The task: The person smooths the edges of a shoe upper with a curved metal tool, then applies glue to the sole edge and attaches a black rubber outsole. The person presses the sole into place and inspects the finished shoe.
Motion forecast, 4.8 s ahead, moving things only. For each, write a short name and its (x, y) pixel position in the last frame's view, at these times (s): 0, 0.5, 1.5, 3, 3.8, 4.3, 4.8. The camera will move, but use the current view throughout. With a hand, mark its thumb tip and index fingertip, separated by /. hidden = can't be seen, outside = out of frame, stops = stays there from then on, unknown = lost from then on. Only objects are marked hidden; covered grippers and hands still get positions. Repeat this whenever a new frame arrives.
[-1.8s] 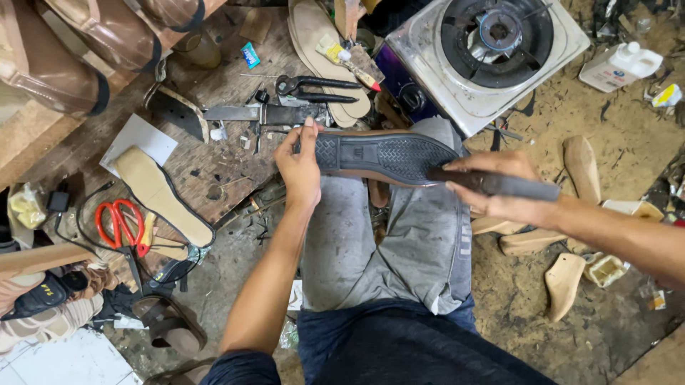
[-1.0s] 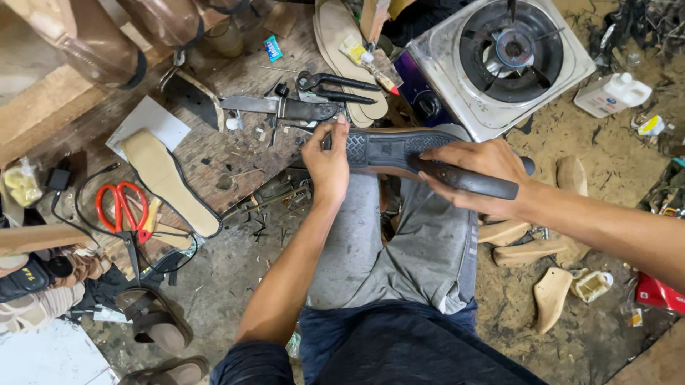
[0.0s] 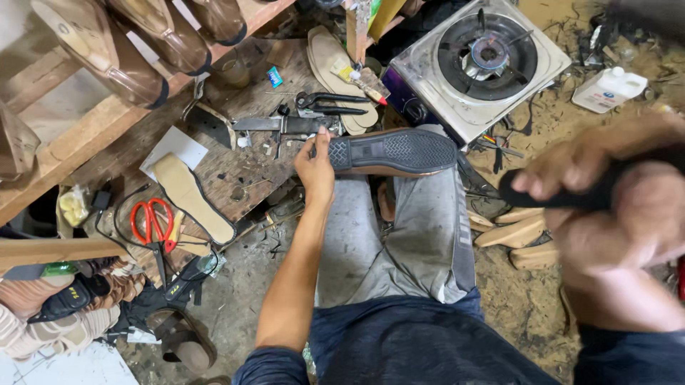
bronze shoe with black sole on a wooden last: (387, 153) (389, 156) (394, 157) (355, 166) (380, 196) (377, 209) (381, 197)
curved metal cobbler's hammer with black handle: (605, 187) (546, 215) (506, 200) (437, 288) stops
left hand: (322, 131)/(333, 138) (321, 135)/(331, 141) (314, 136)/(344, 139) (373, 201)/(324, 130) (303, 165)/(309, 140) (352, 155)/(357, 137) (398, 194)/(396, 163)
right hand: (634, 183)/(573, 161) (525, 209)/(514, 206) (441, 212)/(424, 199) (381, 207)/(382, 142) (417, 243)/(424, 192) (389, 273)/(405, 218) (368, 239)/(401, 175)

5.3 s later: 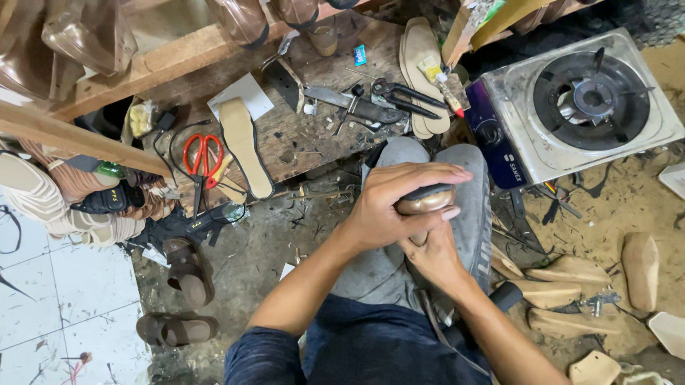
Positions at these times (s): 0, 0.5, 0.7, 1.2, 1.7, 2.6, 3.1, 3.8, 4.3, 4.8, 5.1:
bronze shoe with black sole on a wooden last: (425, 205) (420, 203) (507, 154) outside outside (673, 78) (632, 84) (416, 167) (425, 158) (436, 172) (443, 183)
curved metal cobbler's hammer with black handle: (460, 326) (460, 326) (460, 326) (460, 326) (460, 326) (460, 326) (460, 326) (456, 326) (500, 292) (525, 226) (530, 254)
left hand: (452, 213)/(457, 178) (432, 181)/(438, 143) (433, 168)/(438, 125) (404, 224)/(403, 191) (401, 223)/(399, 191) (402, 222)/(401, 190) (398, 218)/(395, 188) (455, 187)/(415, 116) (461, 189)/(447, 121) (452, 200)/(449, 141) (462, 209)/(457, 154)
right hand: (398, 235)/(415, 201) (406, 255)/(458, 177) (492, 218)/(532, 163) outside (651, 118)/outside (653, 108)/outside (611, 137)/outside (453, 316)/(443, 285) (470, 310)/(480, 287) (503, 225)/(510, 199) (492, 232)/(505, 218)

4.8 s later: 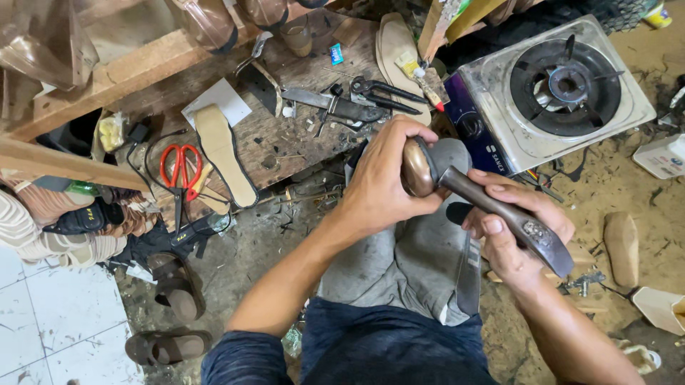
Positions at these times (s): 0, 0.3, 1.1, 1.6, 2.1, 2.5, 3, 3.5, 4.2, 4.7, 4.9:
bronze shoe with black sole on a wooden last: (417, 167) (425, 177) (427, 205) (429, 212) (429, 217) (415, 207) (378, 144) (401, 164) (419, 211) (435, 211) (431, 215)
curved metal cobbler's hammer with black handle: (508, 217) (516, 247) (579, 260) (575, 289) (618, 326) hidden (498, 285) (467, 316) stops
left hand: (436, 194)/(428, 135) (446, 203)/(437, 148) (445, 226)/(448, 183) (444, 230)/(446, 190) (448, 237)/(450, 197) (439, 225)/(430, 183) (410, 166)/(381, 111) (421, 150)/(395, 123) (413, 170)/(419, 150) (397, 198)/(424, 157) (420, 197)/(431, 161)
right hand: (488, 216)/(493, 189) (477, 223)/(489, 209) (499, 231)/(495, 203) (501, 229)/(492, 208) (480, 242)/(471, 208) (475, 217)/(469, 185) (459, 251)/(451, 231) (431, 266)/(470, 201) (406, 260)/(459, 224) (431, 247)/(467, 239) (414, 260)/(472, 238)

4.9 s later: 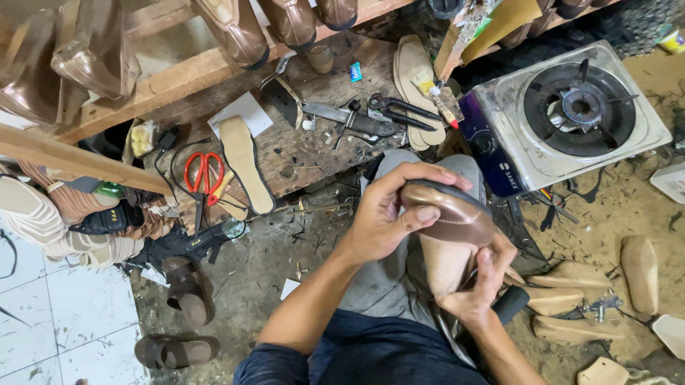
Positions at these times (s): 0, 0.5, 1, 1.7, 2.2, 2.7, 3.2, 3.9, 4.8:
bronze shoe with black sole on a wooden last: (447, 230) (435, 234) (461, 165) (412, 186) (448, 181) (436, 189) (398, 246) (386, 206) (383, 199)
left hand: (438, 212)/(448, 177) (443, 198)/(448, 172) (439, 243)/(411, 166) (358, 217)/(360, 197) (464, 224)/(455, 168) (442, 231)/(445, 185) (405, 237)/(406, 197) (396, 207)/(379, 178) (386, 203)/(375, 170)
right hand: (427, 274)/(487, 254) (421, 279)/(473, 244) (433, 255)/(498, 191) (418, 210)/(433, 126) (408, 207)/(479, 157) (403, 213)/(469, 170) (410, 275)/(421, 163) (399, 215)/(402, 177) (398, 211)/(395, 172)

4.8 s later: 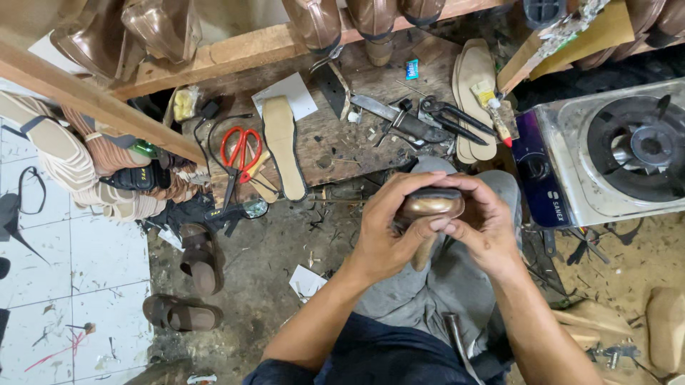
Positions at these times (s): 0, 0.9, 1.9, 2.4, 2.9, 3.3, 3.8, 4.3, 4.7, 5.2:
bronze shoe with black sole on a wooden last: (430, 212) (430, 246) (464, 235) stops
thin wooden stick: hidden hidden hidden hidden (462, 230) (483, 242) (498, 257) (601, 244) (536, 249) (525, 269)
left hand: (443, 221)/(439, 184) (437, 255)/(441, 221) (364, 164)/(368, 157) (341, 166)/(337, 162) (444, 233)/(449, 229) (459, 243)/(462, 239) (480, 260)/(484, 257) (452, 244)/(448, 253) (521, 258)/(524, 245) (510, 276)/(499, 272)
right hand: (443, 226)/(445, 185) (484, 213)/(481, 202) (522, 229)/(523, 224) (513, 222)/(513, 216) (470, 243)/(473, 215) (521, 241)/(509, 237) (530, 257)/(516, 253) (658, 250)/(629, 247) (574, 248)/(564, 243) (560, 261)/(546, 261)

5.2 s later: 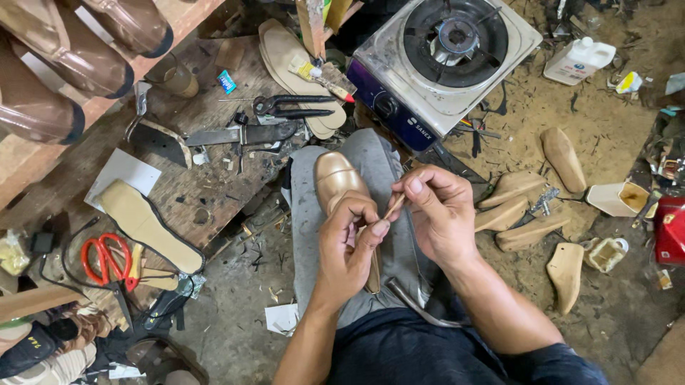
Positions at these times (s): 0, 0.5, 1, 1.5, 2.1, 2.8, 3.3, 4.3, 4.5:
bronze shoe with black sole on a wooden last: (342, 198) (342, 198) (341, 224) (342, 231) (303, 198) (286, 222) (337, 227) (346, 230) (346, 230)
white plastic glue tub with brush: (618, 199) (618, 199) (618, 199) (618, 199) (626, 206) (604, 215) (596, 215) (194, 168) (165, 190)
thin wooden stick: (393, 207) (376, 210) (341, 182) (346, 189) (305, 201) (289, 215) (340, 194) (222, 224) (198, 230)
left hand: (382, 222)/(374, 225) (361, 220)/(360, 206) (323, 179)/(324, 184) (329, 183)/(330, 187) (302, 180)/(303, 183) (272, 208)/(274, 209) (328, 187)/(325, 193) (205, 241)/(207, 231) (186, 250)/(189, 238)
right hand: (414, 182)/(407, 188) (402, 206)/(388, 204) (450, 196)/(443, 185) (539, 225)/(535, 220) (590, 202)/(610, 200) (586, 207)/(597, 210) (598, 237)/(598, 240) (232, 189)/(235, 180) (218, 199)/(209, 196)

